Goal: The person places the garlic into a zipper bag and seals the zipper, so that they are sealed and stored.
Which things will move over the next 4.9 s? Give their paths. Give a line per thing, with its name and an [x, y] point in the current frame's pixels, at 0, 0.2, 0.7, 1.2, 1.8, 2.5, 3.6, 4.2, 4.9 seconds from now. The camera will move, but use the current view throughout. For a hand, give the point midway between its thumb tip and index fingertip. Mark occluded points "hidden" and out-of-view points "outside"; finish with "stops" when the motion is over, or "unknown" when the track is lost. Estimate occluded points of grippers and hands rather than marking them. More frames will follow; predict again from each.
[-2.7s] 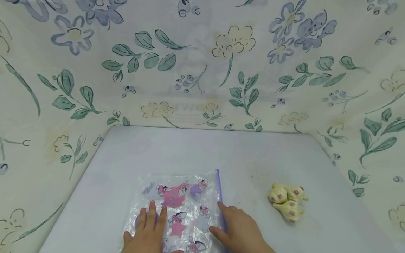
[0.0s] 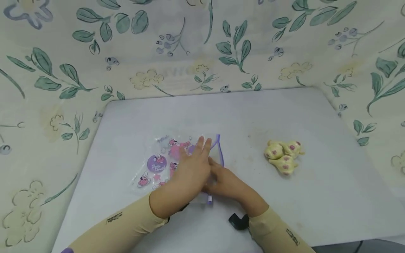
garlic bulb: [285, 165] [285, 165] [285, 165] [285, 165] [285, 165] [285, 165] [284, 163] [281, 160] [260, 143]
left hand: [193, 172] [177, 173] [184, 174] [185, 177] [181, 182] [178, 183] stops

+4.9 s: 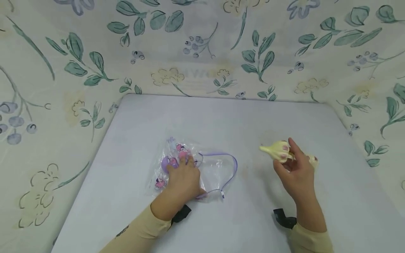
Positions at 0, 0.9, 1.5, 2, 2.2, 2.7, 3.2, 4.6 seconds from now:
garlic bulb: [280, 151] [268, 147] [268, 148] [270, 149] [269, 151] [268, 152] stops
right hand: [271, 151] [258, 148] [259, 150] [260, 151] [258, 151] stops

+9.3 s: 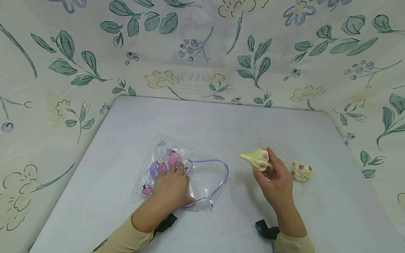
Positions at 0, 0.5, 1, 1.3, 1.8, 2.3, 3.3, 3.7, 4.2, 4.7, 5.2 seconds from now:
garlic bulb: [259, 159] [259, 159] [259, 159] [259, 159] [259, 159] [259, 159] [259, 159] [260, 159] [259, 159] [245, 164] [218, 180]
right hand: [249, 158] [249, 158] [250, 159] [250, 159] [250, 159] [250, 158] [250, 159] [250, 159] [250, 159] [235, 164] [207, 180]

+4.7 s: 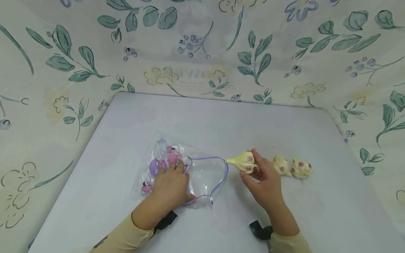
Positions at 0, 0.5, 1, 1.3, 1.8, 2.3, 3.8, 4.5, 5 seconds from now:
clear printed zipper bag with purple zip: [180, 174] [180, 174] [180, 174] [179, 174] [179, 173] [181, 171] [192, 157] [202, 154] [195, 159]
garlic bulb: [245, 162] [218, 178] [212, 179] [204, 172] [201, 168] [202, 168] [194, 185] [191, 174] [193, 176]
left hand: [182, 186] [182, 186] [181, 186] [182, 185] [182, 185] [183, 184] [176, 201] [157, 188] [167, 188]
right hand: [235, 162] [207, 178] [204, 183] [200, 185] [200, 183] [203, 182] [213, 155] [221, 166] [214, 167]

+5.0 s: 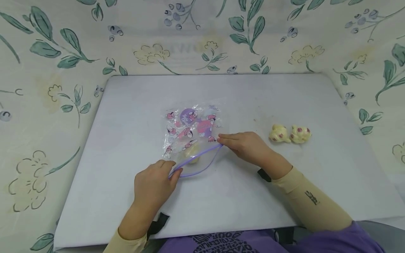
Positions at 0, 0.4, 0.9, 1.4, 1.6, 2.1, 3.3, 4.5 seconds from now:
clear printed zipper bag with purple zip: [192, 137] [182, 148] [175, 160] stops
garlic bulb: [279, 134] [279, 134] [279, 134] [276, 131] [273, 132] [238, 138] [201, 150] [204, 152]
garlic bulb: [301, 134] [301, 134] [301, 134] [301, 134] [301, 134] [301, 134] [301, 134] [270, 134]
left hand: [168, 167] [180, 180] [206, 176] [199, 172] [193, 163] [191, 162] [190, 156] [189, 157]
right hand: [212, 144] [208, 136] [214, 117] [263, 131] [260, 133] [228, 138] [200, 160] [257, 134]

